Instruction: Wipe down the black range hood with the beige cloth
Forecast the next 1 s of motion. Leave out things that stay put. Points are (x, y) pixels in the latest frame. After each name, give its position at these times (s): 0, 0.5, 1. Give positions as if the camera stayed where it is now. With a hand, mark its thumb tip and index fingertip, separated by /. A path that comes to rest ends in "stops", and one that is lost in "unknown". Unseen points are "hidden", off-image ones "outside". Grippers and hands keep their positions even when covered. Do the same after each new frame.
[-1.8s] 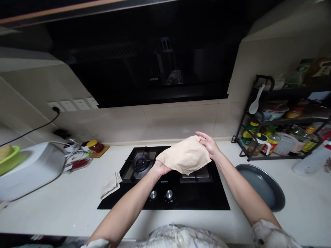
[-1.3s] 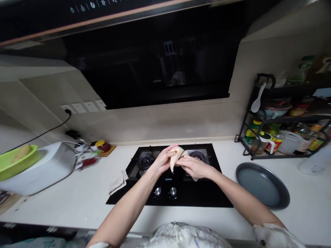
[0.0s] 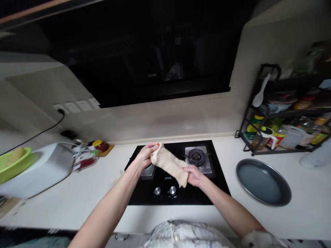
beige cloth: (170, 164) (189, 150) (218, 84)
left hand: (162, 146)/(158, 145) (182, 166)/(183, 156) (157, 169)/(157, 168)
right hand: (183, 167)/(180, 165) (190, 145)/(189, 146) (213, 89)/(215, 80)

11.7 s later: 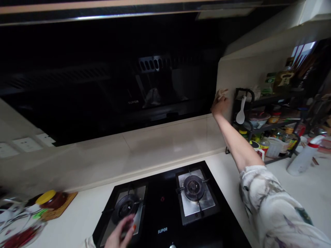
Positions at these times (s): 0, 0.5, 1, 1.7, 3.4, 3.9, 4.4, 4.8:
beige cloth: (222, 95) (210, 104) (212, 97) (213, 99) (191, 111) (175, 116) (161, 118) (154, 123)
right hand: (217, 100)/(218, 98) (210, 104)/(209, 102) (213, 101)/(212, 97) (211, 98)/(214, 97) (186, 111)/(187, 111) (178, 119)/(177, 114) (158, 124)/(160, 118) (158, 125)/(156, 119)

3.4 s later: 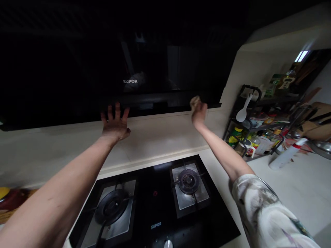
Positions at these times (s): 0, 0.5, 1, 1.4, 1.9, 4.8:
beige cloth: (195, 103) (176, 107) (160, 107) (151, 111) (219, 105) hidden
right hand: (191, 103)/(189, 103) (180, 110)/(178, 105) (157, 114)/(158, 107) (157, 115)/(153, 108) (221, 108)/(220, 101) (165, 113)/(168, 107)

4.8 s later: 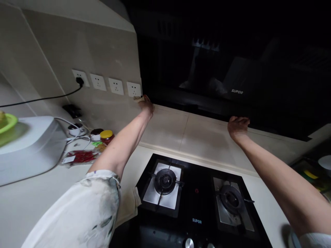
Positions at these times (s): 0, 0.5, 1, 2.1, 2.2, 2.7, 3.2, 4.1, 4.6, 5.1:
beige cloth: hidden (125, 75) hidden (156, 32) (184, 36) (229, 61) (145, 50) (209, 99) (198, 96) (189, 93)

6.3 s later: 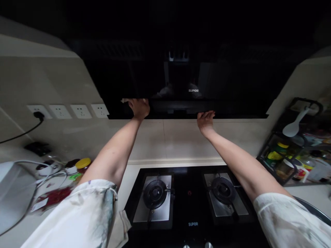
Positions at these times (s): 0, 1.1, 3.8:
beige cloth: (129, 101) (243, 100) (197, 74)
left hand: (144, 99)/(142, 101) (254, 105)/(251, 98) (209, 87)/(207, 80)
right hand: (202, 119)/(204, 113) (286, 162)/(270, 152) (227, 126)/(225, 113)

